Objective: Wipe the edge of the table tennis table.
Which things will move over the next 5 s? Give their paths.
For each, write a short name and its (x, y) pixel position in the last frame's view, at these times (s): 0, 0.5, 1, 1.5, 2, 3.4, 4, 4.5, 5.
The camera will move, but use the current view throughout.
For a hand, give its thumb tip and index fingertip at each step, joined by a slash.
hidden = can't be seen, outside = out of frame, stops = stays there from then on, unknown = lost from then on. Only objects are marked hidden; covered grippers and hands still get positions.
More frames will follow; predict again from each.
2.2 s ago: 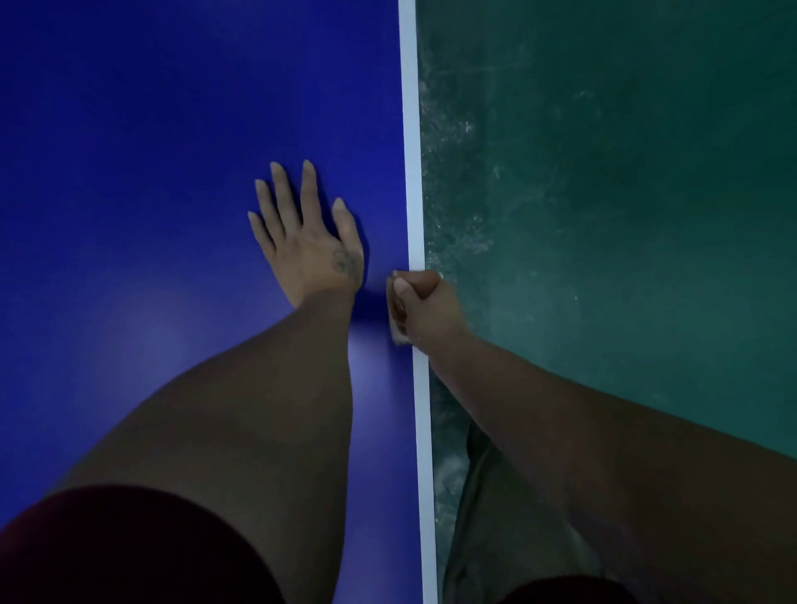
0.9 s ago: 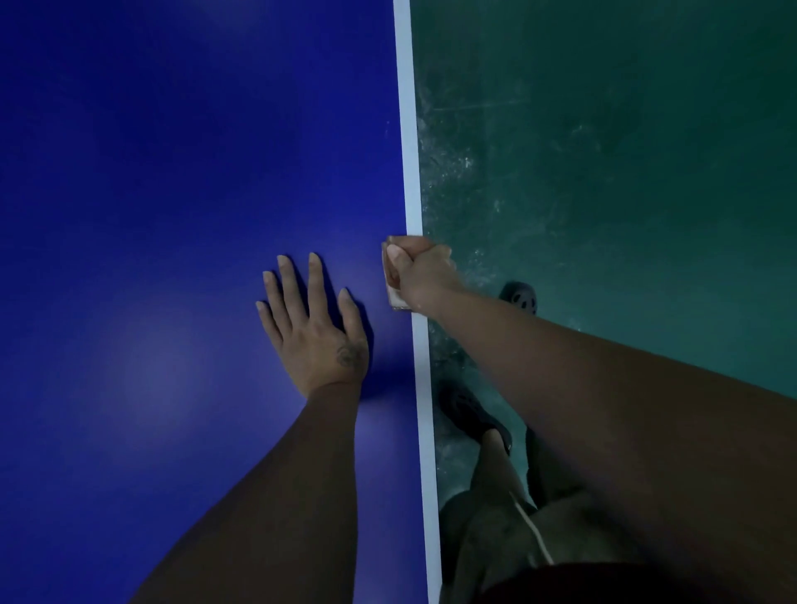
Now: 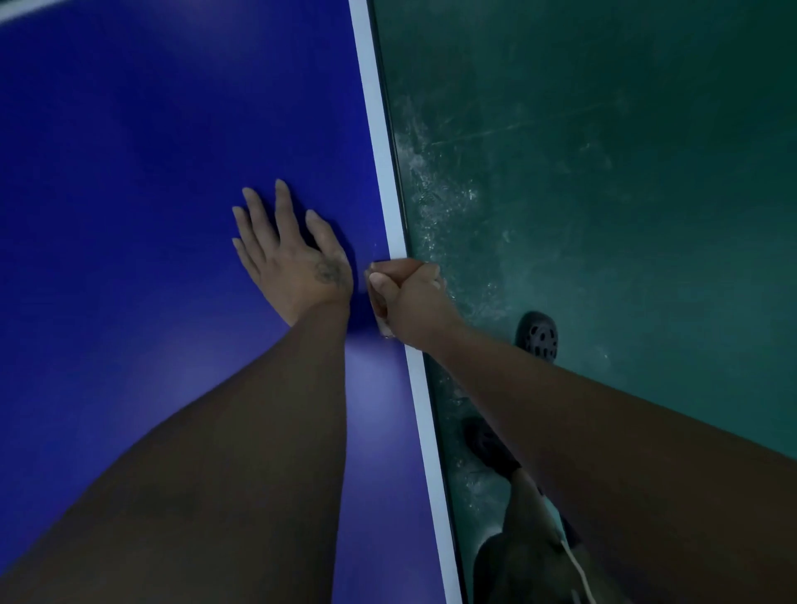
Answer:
folded brown and white cloth: (391, 290) (377, 189) (388, 234) (374, 181) (368, 136) (362, 51) outside outside outside
left hand: (304, 212)/(268, 185) (307, 211)/(269, 187) (312, 207)/(271, 186) (313, 207)/(272, 183) (307, 210)/(269, 184) outside/(154, 11) outside/(160, 11) (181, 6)/(142, 41) (180, 12)/(138, 39)
right hand: (375, 273)/(415, 273) (360, 162)/(386, 176) (362, 227)/(425, 204) (354, 154)/(406, 164) (347, 104)/(387, 123) (345, 17)/(385, 42) outside outside outside

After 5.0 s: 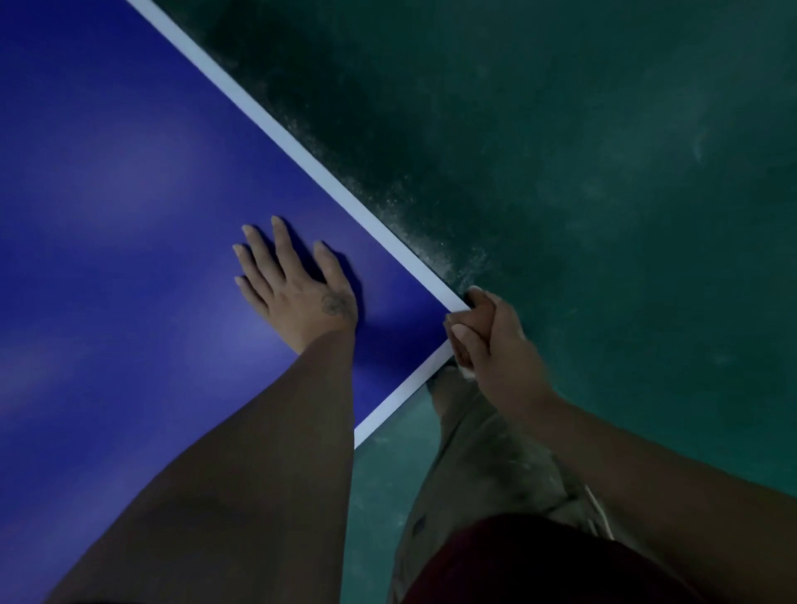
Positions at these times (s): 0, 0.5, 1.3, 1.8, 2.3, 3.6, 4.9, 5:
folded brown and white cloth: (471, 329) (424, 286) (388, 256) (397, 258) (311, 180) (288, 157) (143, 21) (142, 21)
left hand: (309, 246)/(263, 224) (309, 246)/(265, 224) (303, 252)/(262, 225) (305, 252)/(262, 226) (297, 251)/(261, 226) (159, 124)/(115, 131) (160, 129)/(114, 130) (162, 131)/(116, 130)
right hand: (461, 324)/(481, 290) (403, 277)/(420, 262) (368, 243)/(391, 227) (377, 249)/(402, 222) (284, 164)/(320, 157) (259, 144)/(293, 136) outside/(154, 3) outside/(157, 3)

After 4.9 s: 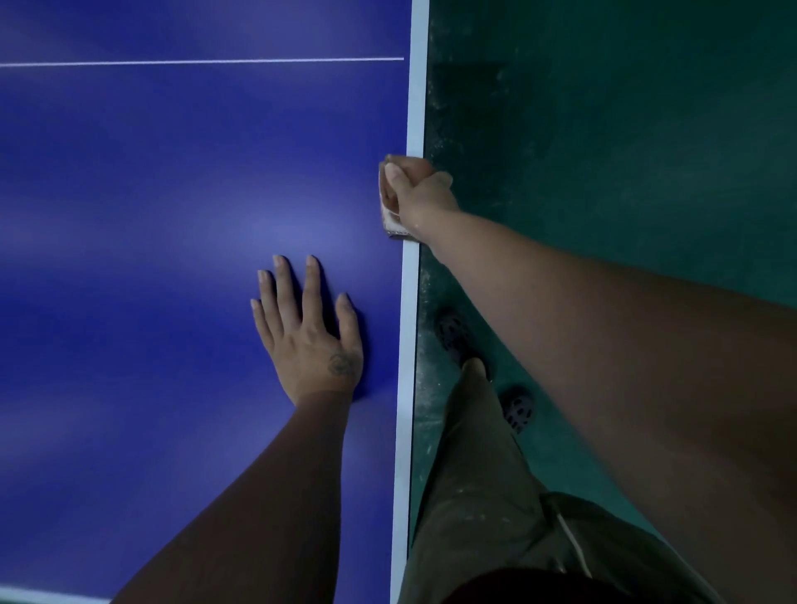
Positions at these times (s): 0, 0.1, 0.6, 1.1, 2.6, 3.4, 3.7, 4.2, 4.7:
folded brown and white cloth: (403, 191) (403, 190) (409, 248) (407, 180) outside outside outside outside outside
left hand: (332, 295)/(298, 260) (332, 297)/(299, 260) (329, 298)/(298, 260) (316, 117)/(297, 98) outside outside outside outside outside
right hand: (393, 160)/(425, 177) (391, 159)/(427, 178) (389, 228)/(439, 225) (392, 157)/(421, 176) outside outside outside outside outside

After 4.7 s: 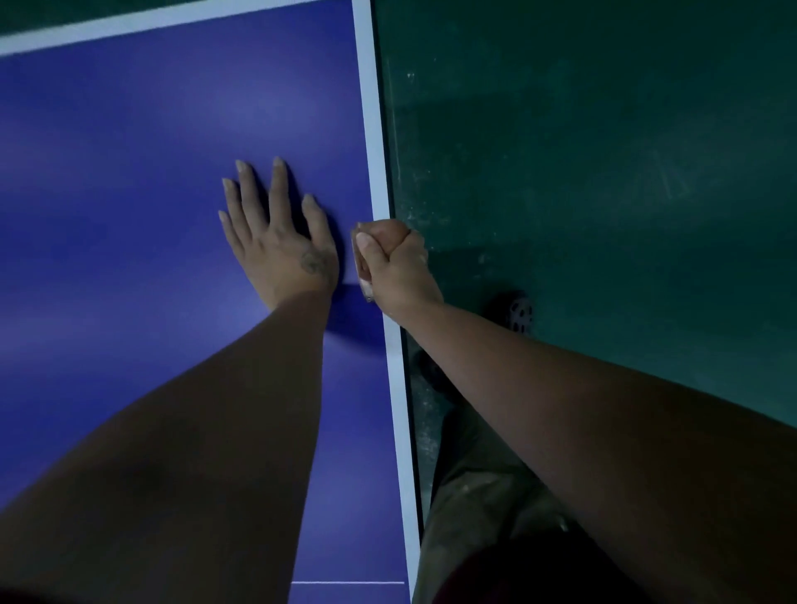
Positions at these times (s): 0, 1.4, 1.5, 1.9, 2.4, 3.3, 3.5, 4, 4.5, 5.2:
folded brown and white cloth: (380, 250) (372, 95) (376, 139) (365, 81) (361, 88) outside outside outside (206, 47) (178, 45)
left hand: (301, 197)/(268, 163) (296, 196)/(264, 161) (297, 197)/(264, 162) (295, 201)/(264, 166) (242, 137)/(197, 120) (159, 77)/(115, 97) (162, 77)/(117, 98) (147, 98)/(108, 132) (146, 112)/(107, 148) (143, 116)/(105, 145)
right hand: (363, 233)/(399, 237) (354, 77)/(395, 60) (356, 132)/(402, 96) (339, 57)/(378, 57) (328, 68)/(373, 49) outside outside outside (170, 40)/(201, 31) (133, 46)/(169, 40)

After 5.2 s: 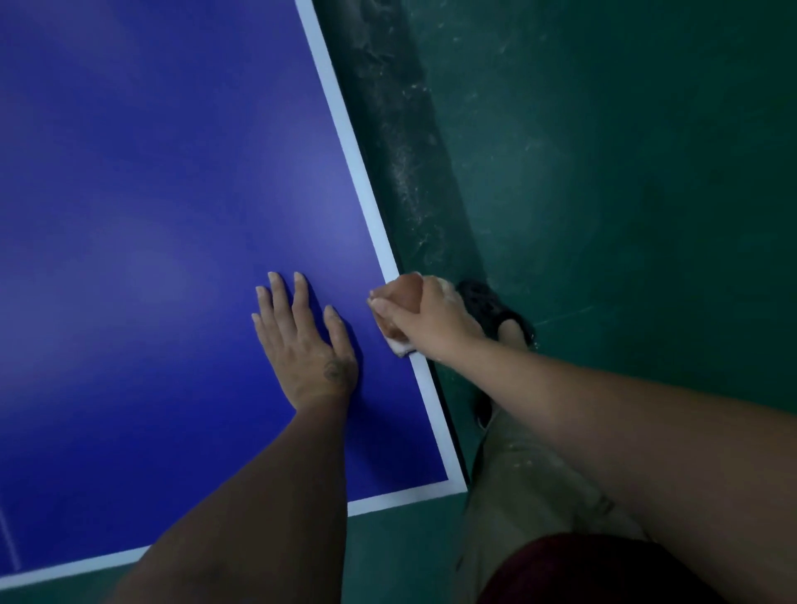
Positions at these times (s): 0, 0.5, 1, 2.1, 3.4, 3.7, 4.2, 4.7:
folded brown and white cloth: (400, 309) (385, 264) (382, 256) (344, 139) (300, 8) outside outside outside
left hand: (320, 310)/(287, 279) (321, 312)/(288, 278) (319, 312)/(289, 281) outside outside outside outside outside
right hand: (374, 295)/(419, 274) (361, 245)/(404, 225) (361, 239)/(401, 223) (324, 126)/(368, 105) outside outside outside outside

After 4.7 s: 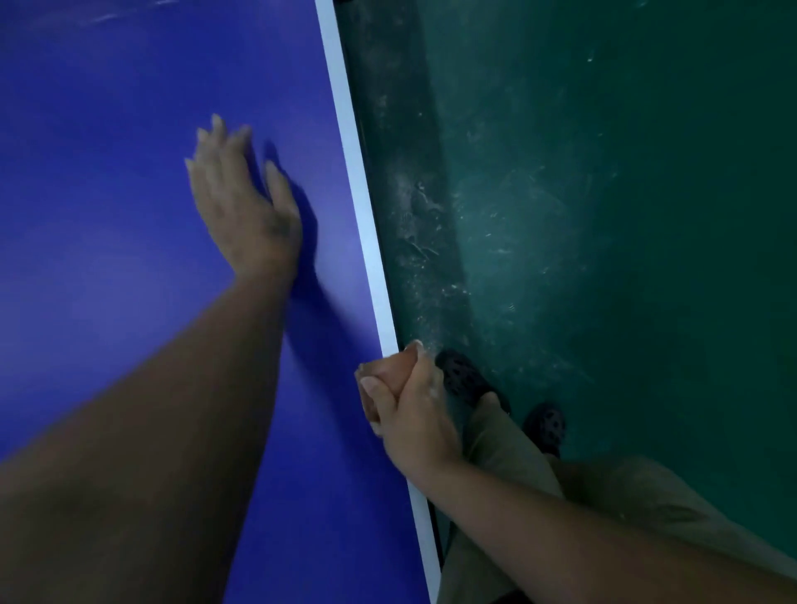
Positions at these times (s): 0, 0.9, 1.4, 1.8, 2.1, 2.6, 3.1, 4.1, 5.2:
folded brown and white cloth: (389, 380) (340, 118) (328, 61) (325, 51) (320, 33) (350, 26) (366, 18) outside outside
left hand: (259, 166)/(237, 137) (259, 110)/(214, 81) (260, 119)/(217, 84) (242, 63)/(186, 42) (239, 28)/(183, 6) (240, 31)/(185, 9) (243, 32)/(188, 10) outside outside
right hand: (369, 372)/(420, 336) (319, 82)/(367, 111) (306, 20)/(358, 52) (301, 10)/(350, 41) outside/(352, 32) outside/(362, 25) outside/(370, 13) outside outside

